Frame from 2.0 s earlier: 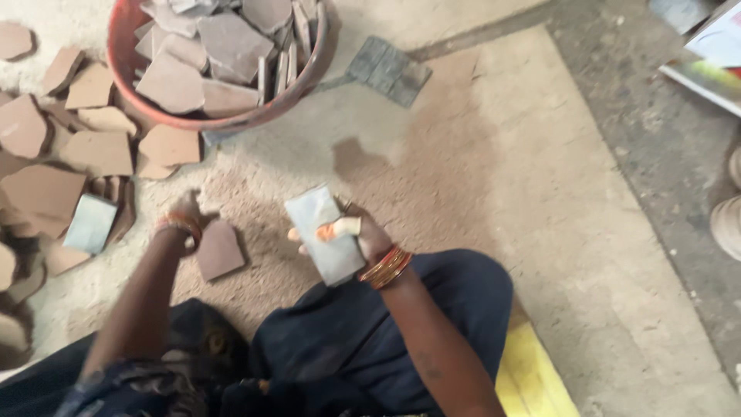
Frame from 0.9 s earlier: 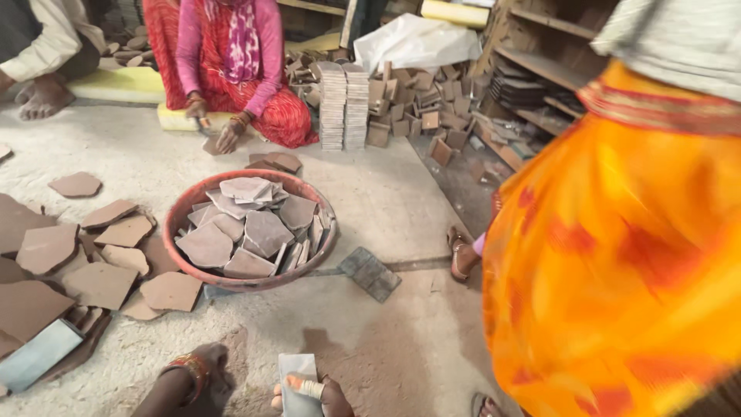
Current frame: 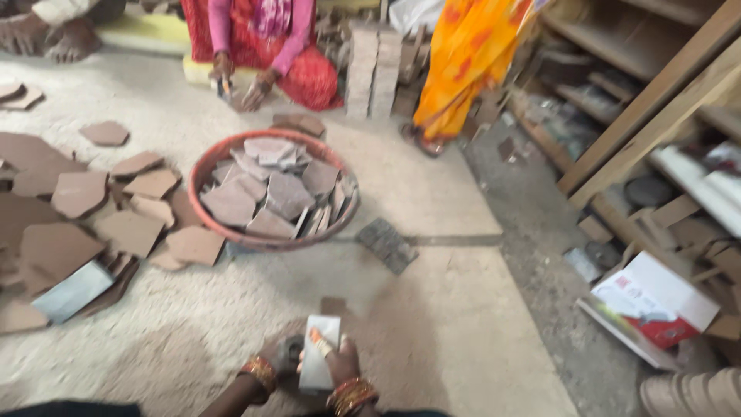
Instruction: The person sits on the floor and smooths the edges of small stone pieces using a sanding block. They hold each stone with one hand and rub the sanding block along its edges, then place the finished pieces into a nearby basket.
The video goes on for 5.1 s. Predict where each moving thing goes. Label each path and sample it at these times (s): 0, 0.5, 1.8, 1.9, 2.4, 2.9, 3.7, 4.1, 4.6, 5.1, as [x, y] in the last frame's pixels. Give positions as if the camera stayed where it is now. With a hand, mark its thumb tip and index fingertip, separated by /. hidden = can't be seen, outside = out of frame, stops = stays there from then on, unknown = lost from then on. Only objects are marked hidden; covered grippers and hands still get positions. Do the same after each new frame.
grey-white rectangular sanding block: [320, 351] [315, 370] [308, 366] [309, 363] [313, 388] [291, 385] [290, 382] [313, 371] [295, 361] [308, 362]
flat brown stone piece: [292, 359] [292, 378] [295, 380] [296, 379] [296, 379] [270, 388] [274, 385] [287, 381] [281, 393] [284, 390]
left hand: [309, 359]/[316, 343] [292, 378]/[298, 365] [302, 373]/[303, 366] [302, 377]/[303, 368] [300, 377]/[299, 367] [270, 390]/[273, 366] [283, 384]/[283, 371] [291, 372]/[285, 370] [274, 397]/[285, 379] [273, 397]/[282, 379]
right hand: [314, 332]/[313, 338] [311, 364]/[324, 361] [298, 361]/[323, 364] [305, 359]/[324, 354] [306, 382]/[326, 376] [281, 370]/[301, 365] [280, 375]/[305, 368] [300, 359]/[316, 353] [283, 352]/[308, 343] [297, 351]/[317, 351]

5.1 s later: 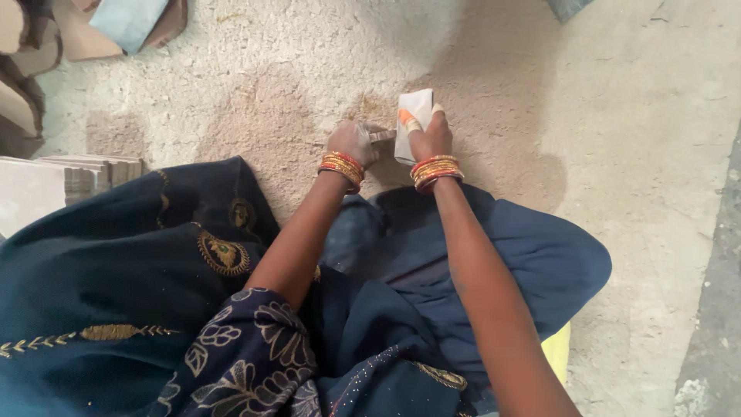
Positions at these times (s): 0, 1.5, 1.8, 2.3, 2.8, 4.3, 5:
grey-white rectangular sanding block: [413, 124] [401, 123] [390, 130] [401, 139] [394, 124] [393, 147] [427, 154]
left hand: [372, 149]/[381, 133] [377, 139]/[381, 126] [383, 132]/[384, 125] [377, 139]/[380, 126] [380, 137]/[383, 125] [369, 144]/[376, 125] [370, 144]/[377, 125]
right hand: [402, 110]/[424, 111] [385, 110]/[411, 104] [390, 132]/[407, 131] [390, 124]/[414, 120] [390, 114]/[412, 103] [399, 160]/[400, 117] [394, 147]/[404, 116]

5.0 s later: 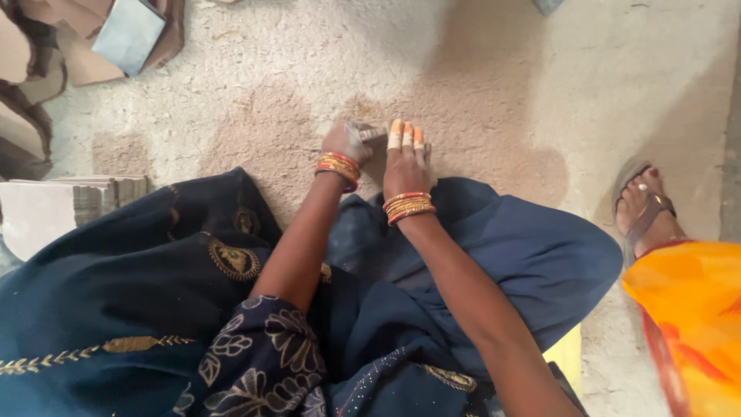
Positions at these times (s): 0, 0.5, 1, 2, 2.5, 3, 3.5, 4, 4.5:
grey-white rectangular sanding block: [425, 154] [419, 118] [401, 133] [384, 124] [385, 124] [386, 124] [395, 129] [395, 139] [391, 129]
left hand: [368, 149]/[374, 131] [363, 146]/[372, 127] [363, 143]/[367, 132] [421, 170]/[401, 142] [407, 394]/outside unknown
right hand: [393, 150]/[400, 119] [416, 130]/[425, 116] [391, 127]/[416, 127] [395, 123]/[394, 135] [381, 135]/[399, 135] [383, 136]/[400, 139] [388, 126]/[410, 133] [384, 128]/[402, 132] [378, 119]/[395, 123]

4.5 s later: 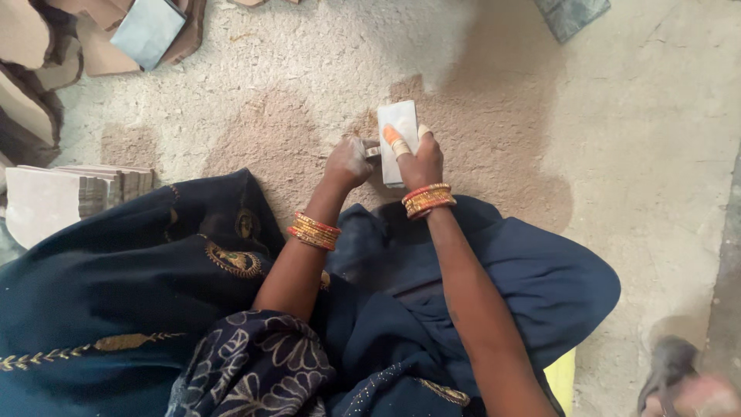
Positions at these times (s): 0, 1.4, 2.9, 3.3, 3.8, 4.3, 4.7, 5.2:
grey-white rectangular sanding block: [398, 141] [397, 134] [406, 151] [422, 129] [405, 126] [415, 140] [413, 148] [406, 144]
flat brown stone piece: [372, 155] [391, 156] [387, 153] [393, 155] [388, 159] [386, 155] [382, 152] [378, 152]
left hand: [373, 160]/[380, 145] [391, 152]/[392, 142] [382, 158]/[391, 138] [380, 162]/[394, 142] [375, 164]/[393, 143] [375, 157]/[387, 140] [379, 154]/[384, 140] [374, 152]/[384, 140]
right hand: [386, 131]/[403, 135] [395, 145]/[414, 143] [395, 144]/[417, 143] [413, 117]/[433, 122] [402, 129]/[426, 120] [410, 134]/[432, 139] [404, 136]/[425, 146] [401, 138]/[427, 139]

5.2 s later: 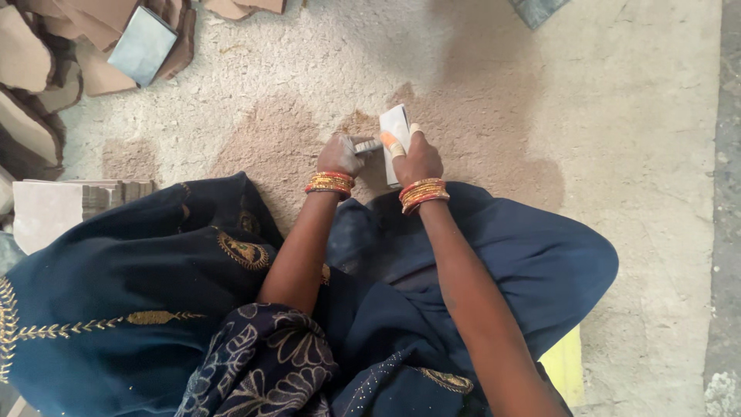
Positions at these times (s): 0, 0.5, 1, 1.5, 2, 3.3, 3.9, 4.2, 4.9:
grey-white rectangular sanding block: [395, 141] [377, 149] [417, 127] [401, 142] [411, 140] [396, 134] [395, 129] [405, 107] [404, 125]
flat brown stone piece: [369, 153] [343, 146] [373, 135] [372, 151] [383, 148] [380, 143] [378, 144] [385, 142] [384, 145]
left hand: [365, 152]/[374, 140] [337, 155]/[328, 148] [363, 151]/[361, 138] [364, 164]/[361, 150] [374, 162]/[376, 146] [374, 156]/[373, 142] [376, 159]/[373, 145] [375, 157]/[371, 150] [377, 161]/[374, 152]
right hand: [389, 136]/[415, 134] [369, 141]/[384, 143] [406, 112]/[421, 121] [392, 134]/[417, 136] [406, 135]/[430, 137] [400, 145]/[412, 135] [397, 136]/[413, 121] [408, 116]/[423, 103] [405, 132]/[422, 126]

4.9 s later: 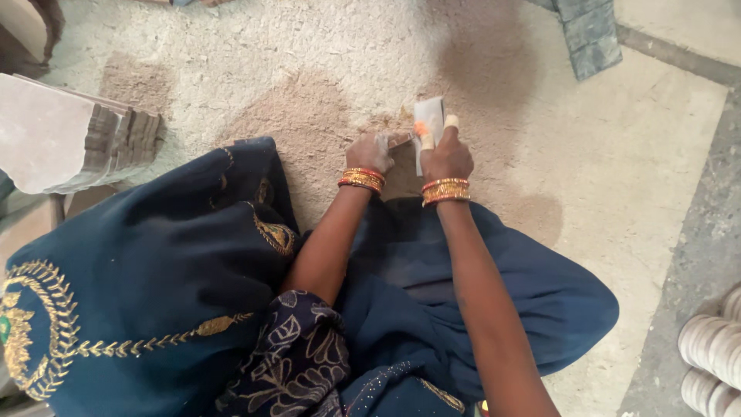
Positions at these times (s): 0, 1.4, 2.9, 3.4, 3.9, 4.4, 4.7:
grey-white rectangular sanding block: [428, 131] [438, 155] [436, 164] [428, 154] [436, 159] [426, 137] [456, 149]
right hand: [428, 138]/[445, 137] [428, 142]/[452, 144] [436, 164]/[456, 161] [432, 173]/[446, 161] [440, 174]/[454, 162] [429, 154]/[442, 149] [448, 134]/[464, 144]

